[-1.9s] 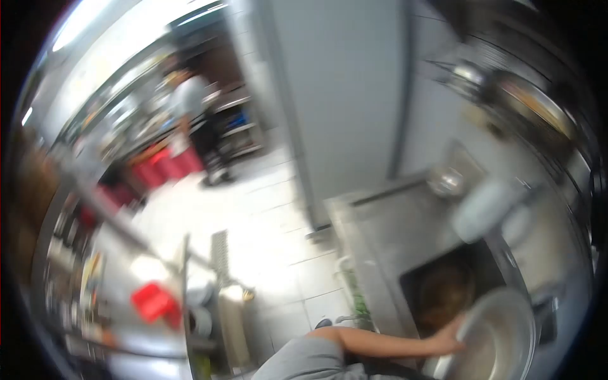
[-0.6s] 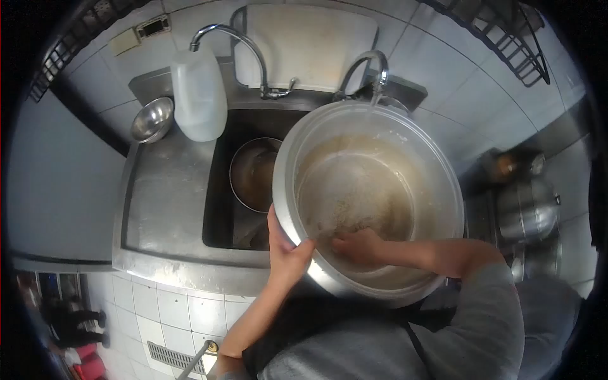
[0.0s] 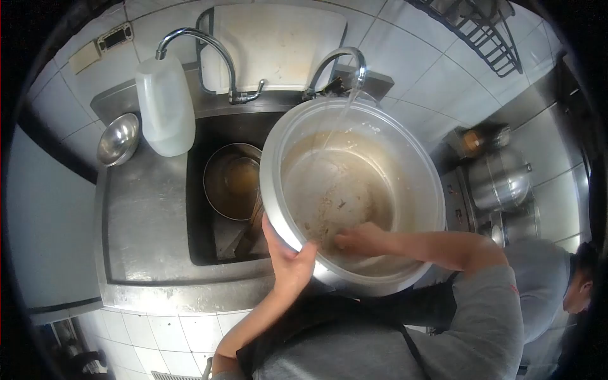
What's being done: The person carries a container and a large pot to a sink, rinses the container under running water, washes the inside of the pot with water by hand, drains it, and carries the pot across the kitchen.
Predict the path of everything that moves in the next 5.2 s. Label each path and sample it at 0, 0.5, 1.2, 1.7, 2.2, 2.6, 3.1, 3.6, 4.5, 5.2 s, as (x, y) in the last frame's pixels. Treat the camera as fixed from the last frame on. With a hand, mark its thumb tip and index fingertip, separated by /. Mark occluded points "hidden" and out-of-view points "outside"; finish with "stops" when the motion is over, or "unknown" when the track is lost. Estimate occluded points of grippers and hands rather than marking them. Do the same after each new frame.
large aluminum pot: (351, 196) (351, 195) (361, 189) (364, 187) (336, 184) (328, 181) (370, 189) (373, 187) (371, 193) (369, 188)
left hand: (311, 243)/(274, 206) (310, 243)/(274, 206) (313, 242)/(271, 209) (309, 240)/(272, 205) (319, 247)/(277, 225) (266, 169)/(267, 155) (294, 209)/(276, 171) (295, 214)/(277, 175) (288, 184)/(277, 143) (286, 177)/(275, 143)
right hand: (350, 234)/(347, 229) (369, 234)/(366, 229) (326, 155)/(324, 146) (296, 235)/(288, 228) (297, 179)/(299, 167) (302, 176)/(306, 167) (288, 167)/(293, 158) (313, 124)/(319, 126) (309, 132)/(314, 131) (296, 148)/(297, 141)

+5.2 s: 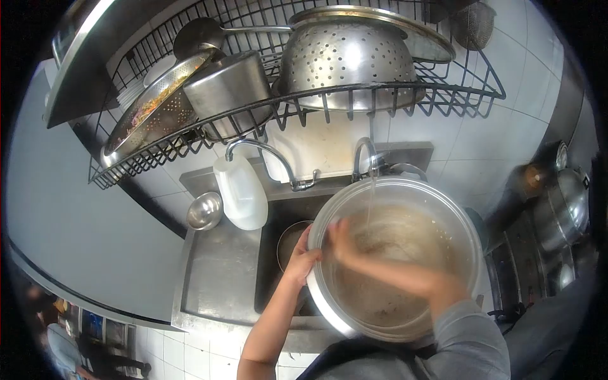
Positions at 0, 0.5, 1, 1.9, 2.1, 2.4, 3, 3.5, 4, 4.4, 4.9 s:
large aluminum pot: (394, 258) (392, 262) (385, 261) (382, 255) (382, 255) (379, 259) stops
left hand: (321, 252)/(316, 226) (321, 247)/(315, 229) (321, 260)/(311, 234) stops
right hand: (335, 229)/(340, 222) (349, 314)/(343, 303) (388, 232)/(391, 221) (366, 238)/(366, 234) (365, 245)/(364, 241) (370, 287)/(358, 282) (366, 299)/(348, 294) (409, 280)/(396, 270) (418, 290)/(402, 282) (378, 264)/(367, 251) (389, 263)/(374, 253)

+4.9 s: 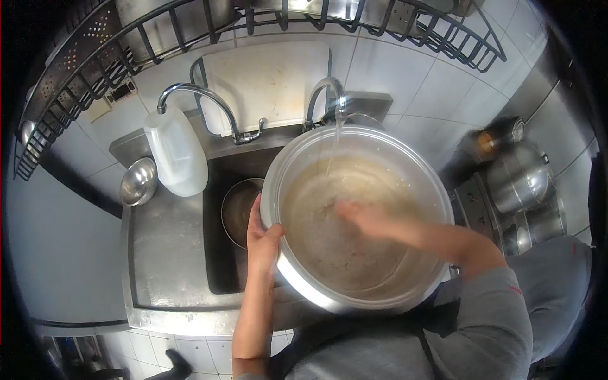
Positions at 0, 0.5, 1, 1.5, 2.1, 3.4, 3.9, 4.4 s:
right hand: (354, 221)/(336, 210) (317, 255)/(312, 251) (392, 247)/(391, 245) (365, 278)/(362, 275) (414, 223)/(414, 222) (404, 218)/(397, 214) (312, 176)/(318, 170) (287, 212)/(289, 203)

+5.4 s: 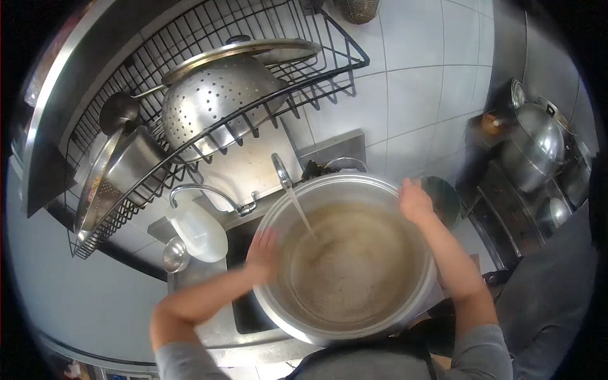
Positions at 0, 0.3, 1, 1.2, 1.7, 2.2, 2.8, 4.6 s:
large aluminum pot: (344, 258) (345, 259) (348, 253) (345, 260) (337, 261) (329, 261) (347, 259) (304, 267)
small white scrubber: (377, 207) (406, 190) (410, 190) (409, 191) (404, 195) (405, 197) hidden hidden
left hand: (277, 258)/(282, 241) (310, 273)/(308, 264) (400, 203)/(395, 209) (416, 272)/(411, 279) (343, 230)/(335, 223) (370, 311)/(369, 292) (288, 255)/(287, 258) (244, 256)/(252, 256)
right hand: (402, 192)/(408, 185) (401, 190)/(409, 188) (403, 188)/(408, 188) (399, 190)/(408, 187) (393, 204)/(404, 191) (391, 205)/(401, 196) (409, 169)/(400, 169) (378, 235)/(377, 224)

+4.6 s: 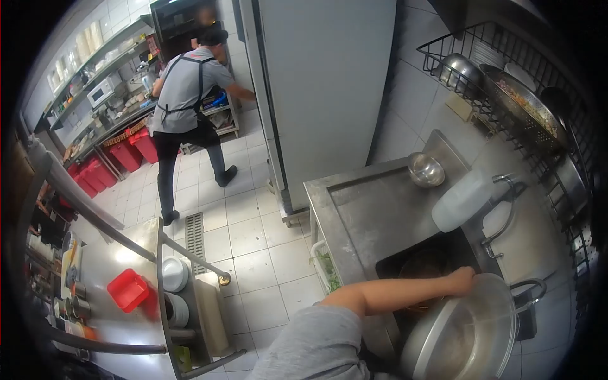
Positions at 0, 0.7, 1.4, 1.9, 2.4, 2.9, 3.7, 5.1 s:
large aluminum pot: (465, 332) (466, 329) (467, 326) (467, 322) (467, 321) (474, 316) (474, 322) (466, 361)
left hand: (475, 276)/(470, 280) (458, 296)/(455, 300) (459, 295)/(456, 299) (457, 294)/(455, 300) (457, 295)/(456, 299) (458, 295)/(456, 300) (456, 297)/(454, 300) (493, 299)/(498, 285)
right hand: outside/(491, 379) (462, 333)/(466, 333) (459, 337)/(464, 339) (460, 336)/(466, 339) (463, 333)/(470, 334) (464, 332)/(472, 331) (437, 358)/(442, 351) outside

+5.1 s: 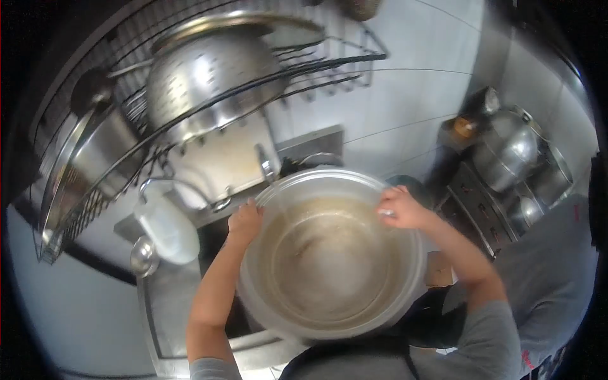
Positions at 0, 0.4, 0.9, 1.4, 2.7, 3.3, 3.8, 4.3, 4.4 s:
large aluminum pot: (332, 255) (342, 246) (344, 240) (328, 262) (341, 252) (330, 249) (338, 255) (358, 244) (362, 243)
small white scrubber: (386, 212) (401, 198) (405, 194) (412, 195) (355, 118) (348, 119) (307, 119) (214, 242) (199, 267)
chrome faucet handle: hidden hidden hidden hidden (295, 177) (273, 175) (241, 196) hidden hidden
left hand: (263, 217)/(251, 206) (349, 237)/(338, 220) (367, 221)/(352, 215) (278, 312)/(277, 290) (314, 233)/(315, 237) (290, 166)/(297, 164) (318, 287)/(325, 290) (336, 285)/(335, 282) (327, 290)/(325, 287)
right hand: (385, 220)/(385, 213) (395, 201)/(400, 193) (396, 193)/(397, 192) (404, 196)/(402, 193) (340, 133)/(344, 121) (335, 134)/(337, 122) (297, 137)/(301, 129) (326, 120)/(323, 116) (351, 122)/(342, 124)

